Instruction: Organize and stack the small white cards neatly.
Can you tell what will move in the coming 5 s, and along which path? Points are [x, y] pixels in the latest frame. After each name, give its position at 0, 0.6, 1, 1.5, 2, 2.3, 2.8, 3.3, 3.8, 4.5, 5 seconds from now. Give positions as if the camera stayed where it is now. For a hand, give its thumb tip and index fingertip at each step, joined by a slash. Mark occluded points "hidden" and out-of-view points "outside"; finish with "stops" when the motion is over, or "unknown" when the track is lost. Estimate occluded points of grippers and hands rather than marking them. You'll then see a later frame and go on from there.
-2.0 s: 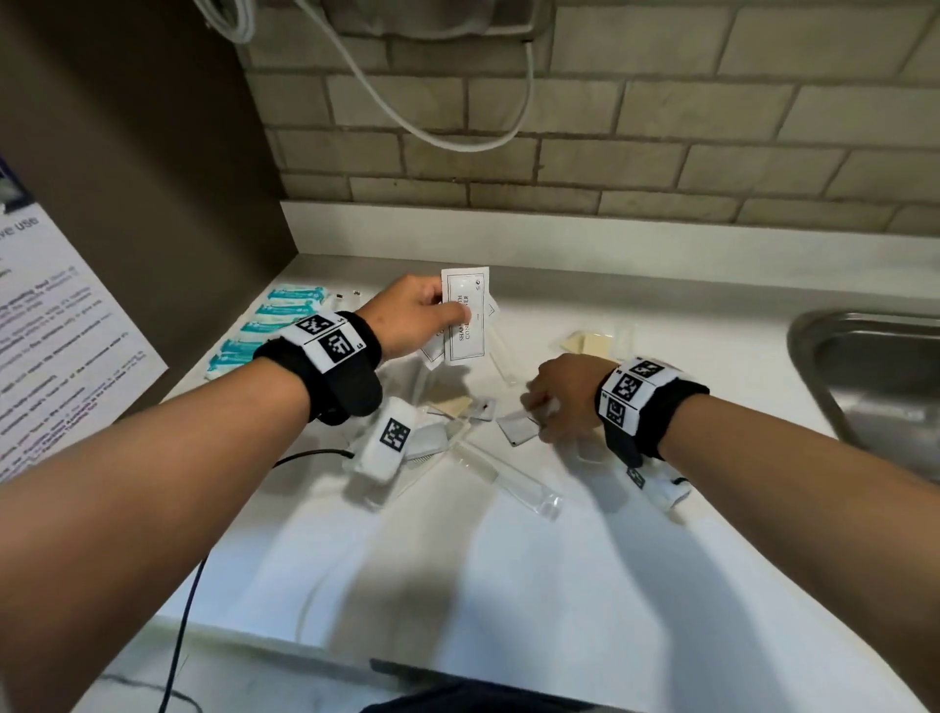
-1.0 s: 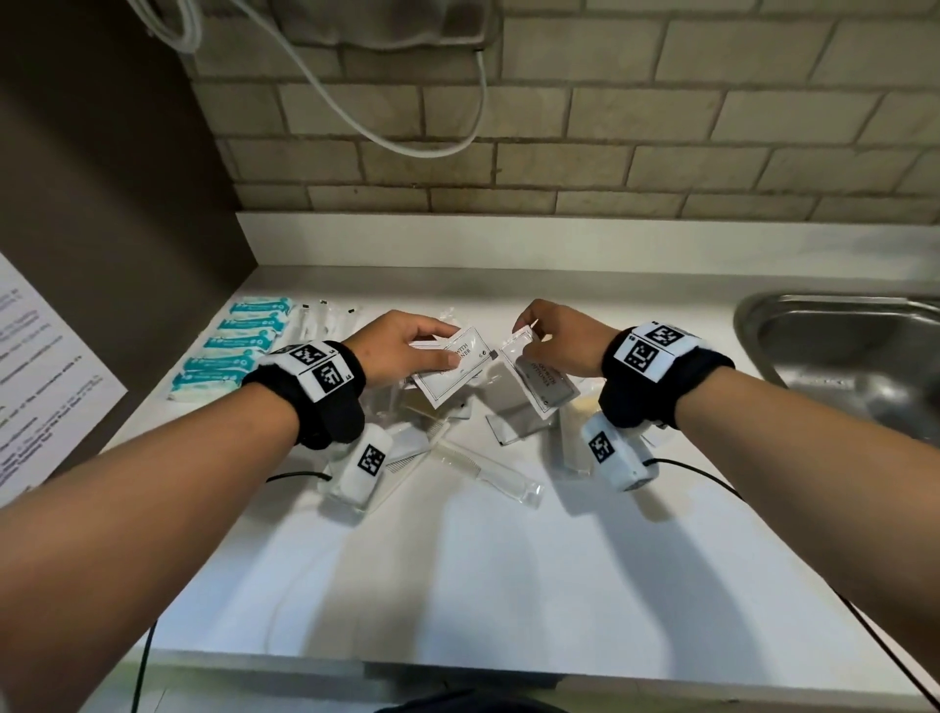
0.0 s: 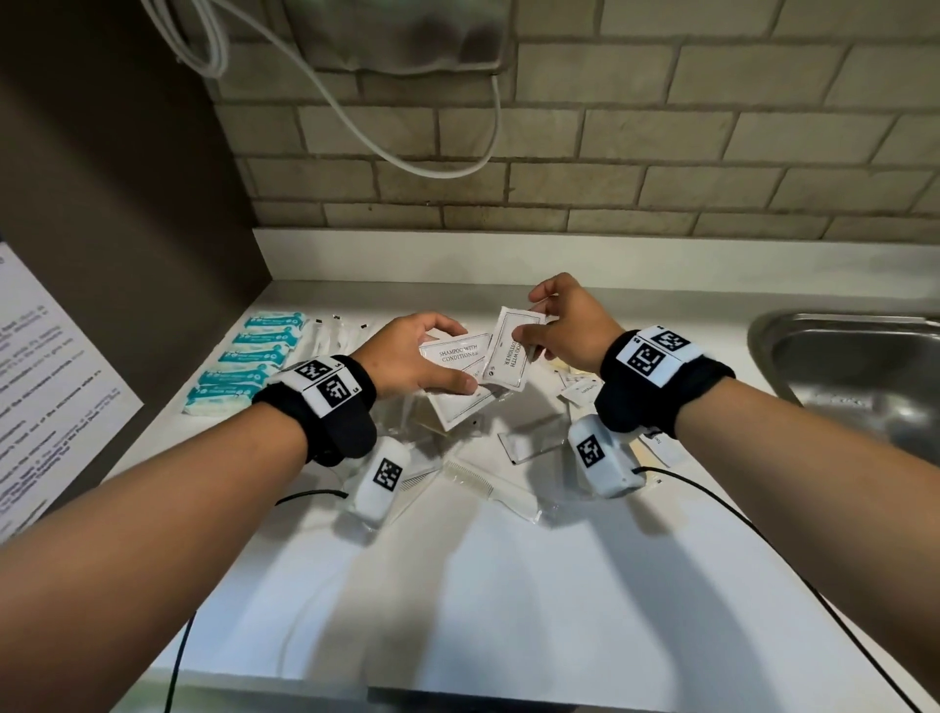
stack of white shampoo sachets: [458, 375] [455, 353] [461, 367] [433, 354] [398, 360] [380, 356] [353, 360] [383, 382] [422, 371] [474, 354] [507, 419]
white shampoo sachet: [513, 348] [520, 362] [493, 371] [434, 368] [398, 377] [383, 373] [356, 376] hidden hidden hidden hidden
white shampoo sachet: [419, 460] [419, 460] [419, 460] [419, 460] [419, 460] [419, 460] [369, 475] [393, 390] [432, 356] [484, 352] hidden
left hand: [474, 389]/[465, 339] [469, 341]/[481, 329] [481, 365]/[491, 336] [422, 367]/[432, 336] [389, 373]/[396, 341] [370, 369]/[379, 339] [340, 375]/[352, 342] [378, 378]/[404, 349] [430, 374]/[445, 344] [485, 346]/[490, 344] [514, 435]/[512, 412]
right hand: [517, 333]/[535, 302] [489, 348]/[485, 332] [476, 344]/[463, 330] [516, 451]/[503, 416] [480, 399]/[490, 399] [427, 429]/[449, 398] [406, 481]/[414, 462] [413, 369]/[435, 378] [447, 390]/[459, 339] [489, 349]/[480, 316] [526, 448]/[530, 427]

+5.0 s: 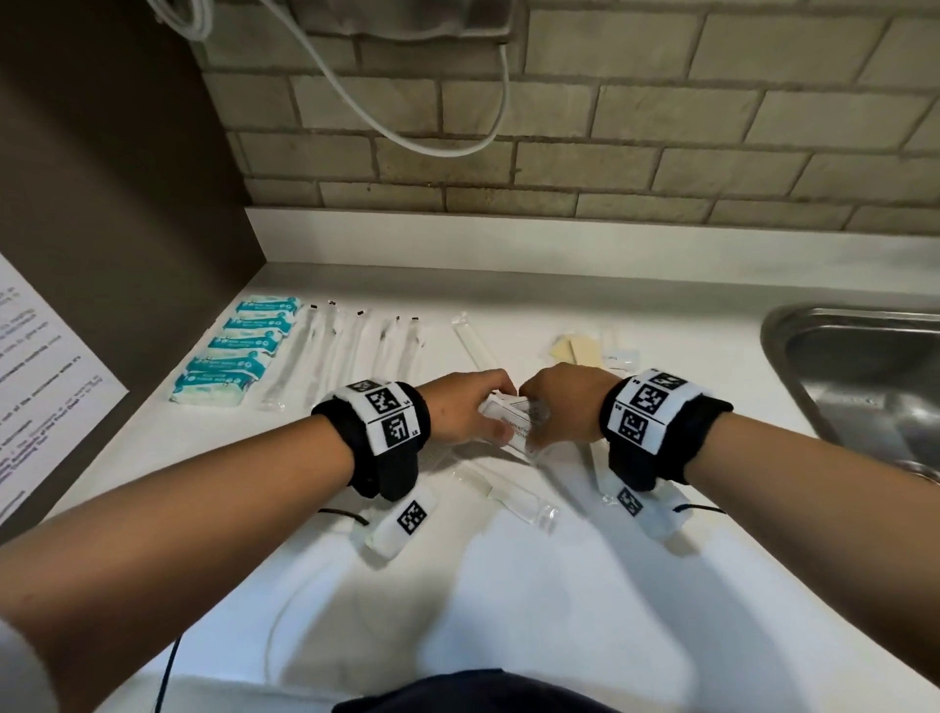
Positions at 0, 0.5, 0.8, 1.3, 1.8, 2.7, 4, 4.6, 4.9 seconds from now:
stack of white shampoo sachets: [508, 416] [526, 441] [535, 429] [540, 434] [527, 413] [401, 341] [472, 323] [455, 292] [434, 303]
comb in clear wrapper: [508, 495] [508, 495] [508, 495] [508, 495] [508, 495] [508, 495] [565, 407] hidden hidden
comb in clear wrapper: [397, 493] [397, 493] [397, 493] [397, 493] [397, 493] [397, 493] [556, 407] hidden hidden
comb in clear wrapper: [476, 344] [476, 344] [476, 344] [476, 344] [476, 344] [476, 344] [476, 344] [503, 383] [513, 398]
left hand: [515, 433]/[514, 408] [512, 456]/[509, 424] [528, 449]/[509, 424] [526, 443]/[518, 424] [525, 429]/[522, 403] [390, 336]/[384, 324] [461, 317]/[458, 305] [444, 285]/[438, 275] [423, 299]/[416, 287]
right hand: [528, 447]/[533, 425] [530, 445]/[533, 430] [549, 439]/[545, 418] [542, 446]/[547, 422] [546, 431]/[558, 426] [416, 438]/[483, 447] [552, 422]/[574, 415] [474, 384]/[484, 349] [451, 416]/[450, 374]

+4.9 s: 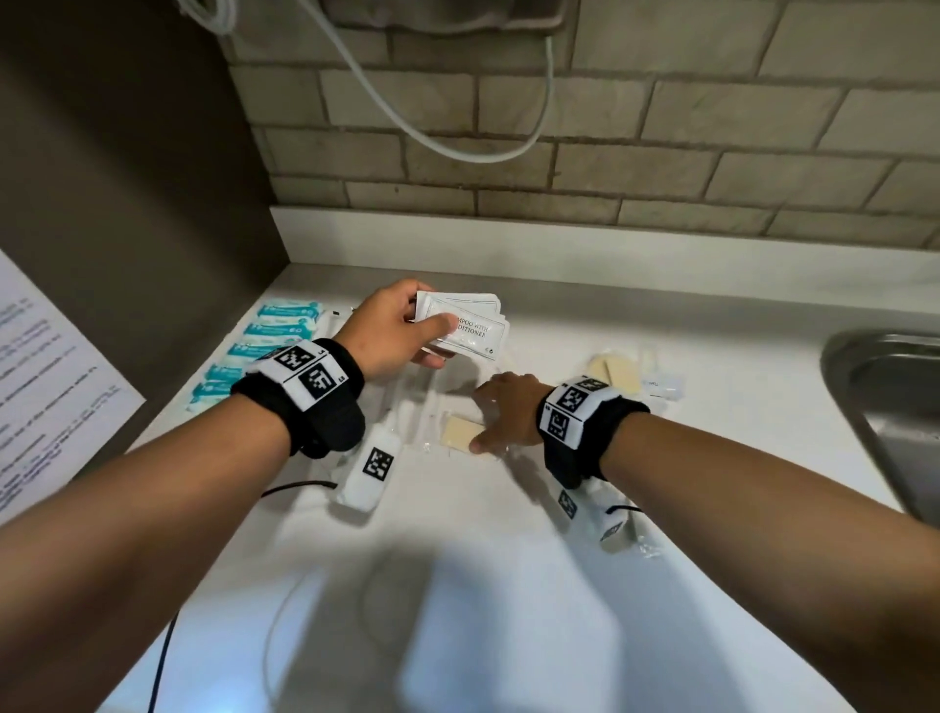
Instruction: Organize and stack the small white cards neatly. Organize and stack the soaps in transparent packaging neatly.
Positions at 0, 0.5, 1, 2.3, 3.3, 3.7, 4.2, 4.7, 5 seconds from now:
stack of white shampoo sachets: [463, 323] [512, 336] [525, 343] [516, 345] [514, 337] stops
comb in clear wrapper: [546, 444] [558, 452] [615, 440] stops
soap bar in clear wrapper: [463, 434] [561, 459] [585, 480] stops
left hand: [451, 319]/[444, 304] [502, 331]/[497, 316] [515, 336]/[510, 323] [514, 332]/[496, 316] [504, 356]/[506, 336] [503, 362]/[505, 337] [493, 353]/[502, 339] [497, 357]/[507, 333] [501, 355]/[509, 301]
right hand: [476, 444]/[475, 395] [578, 477]/[574, 464] [547, 426]/[584, 406] [523, 344]/[532, 325] [528, 358]/[525, 335] [531, 356]/[528, 335] [530, 360]/[537, 341] [532, 358]/[534, 340] [542, 351]/[537, 308]

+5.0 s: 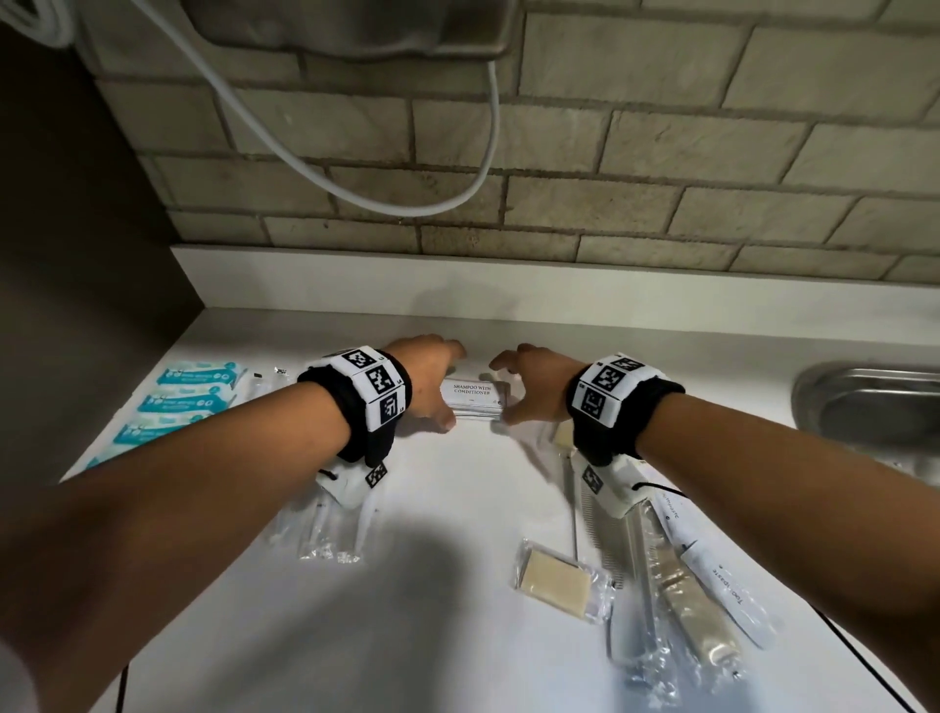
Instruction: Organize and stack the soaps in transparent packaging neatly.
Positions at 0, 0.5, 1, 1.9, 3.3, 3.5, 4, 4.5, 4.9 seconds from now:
soap bar in clear wrapper: [557, 582] [557, 582] [556, 542] [557, 495] [614, 466] [623, 486] [634, 484] [617, 498] [624, 508]
soap bar in clear wrapper: hidden [578, 417] [600, 425] [566, 429] [620, 477] [626, 497] [636, 496] [618, 513] hidden
wrapped soap bars: [699, 617] [699, 617] [699, 617] [699, 617] [692, 596] [690, 597] [643, 545] [650, 553] [661, 565]
left hand: [454, 424]/[462, 355] [572, 564]/[567, 515] [553, 539]/[549, 521] [561, 492]/[554, 481] [606, 469]/[606, 440] [618, 490]/[620, 463] [627, 484]/[630, 460] [610, 501]/[613, 475] [617, 510]/[618, 485]
right hand: [501, 417]/[494, 363] [573, 439]/[574, 389] [608, 451]/[603, 407] [564, 441]/[570, 383] [690, 669]/[726, 638] [705, 678]/[741, 655] [677, 607]/[676, 550] [679, 633]/[683, 574] [692, 644]/[686, 587]

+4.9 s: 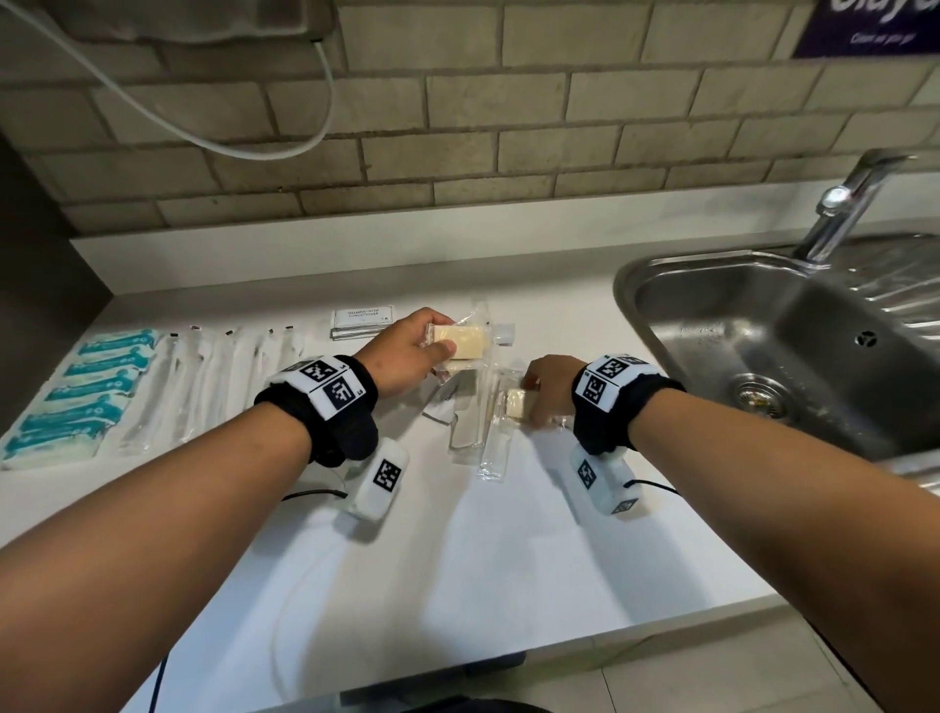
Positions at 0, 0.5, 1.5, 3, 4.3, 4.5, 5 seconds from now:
soap bar in clear wrapper: [460, 343] [468, 340] [418, 353] [362, 442] [365, 442] [360, 441] [351, 358]
wrapped soap bars: [517, 403] [535, 399] [463, 291] [369, 440] [369, 441] [364, 437] [354, 355]
left hand: [453, 342]/[456, 330] [460, 340]/[463, 326] [413, 349]/[412, 342] [361, 459]/[360, 433] [353, 454]/[359, 422] [356, 450]/[353, 404] [349, 360]/[325, 334]
right hand: [529, 433]/[532, 409] [541, 432]/[552, 407] [481, 301]/[478, 278] [379, 463]/[376, 436] [376, 462]/[375, 436] [375, 452]/[373, 428] [369, 367]/[372, 353]

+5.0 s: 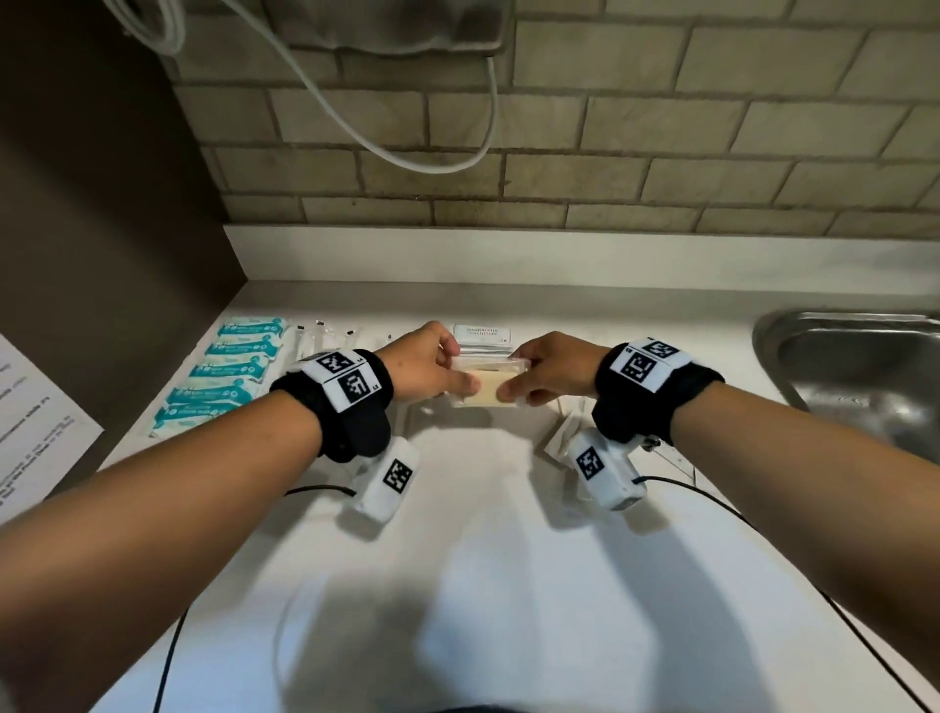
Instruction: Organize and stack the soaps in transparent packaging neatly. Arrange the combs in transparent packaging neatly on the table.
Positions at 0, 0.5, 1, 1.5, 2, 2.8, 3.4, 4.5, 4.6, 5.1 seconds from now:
small white toothpaste sachets: hidden hidden hidden hidden [571, 419] [583, 371] [567, 351] [695, 356] stops
white toothpaste sachet: hidden hidden hidden hidden hidden [752, 492] [752, 492] [738, 473] [730, 451] hidden
left hand: [483, 387]/[459, 355] [469, 373]/[445, 351] [461, 374]/[445, 351] [464, 373]/[446, 344] [585, 436]/[539, 426] [573, 372]/[563, 366] [553, 345]/[552, 341] [663, 349]/[662, 337] [671, 353]/[667, 342] [666, 353]/[662, 346]
right hand: [501, 397]/[501, 380] [485, 382]/[500, 383] [487, 387]/[501, 387] [480, 372]/[514, 379] [590, 450]/[579, 405] [603, 405]/[601, 391] [617, 354]/[615, 347] [737, 483]/[721, 457] [725, 455]/[707, 428] [689, 454]/[714, 442]

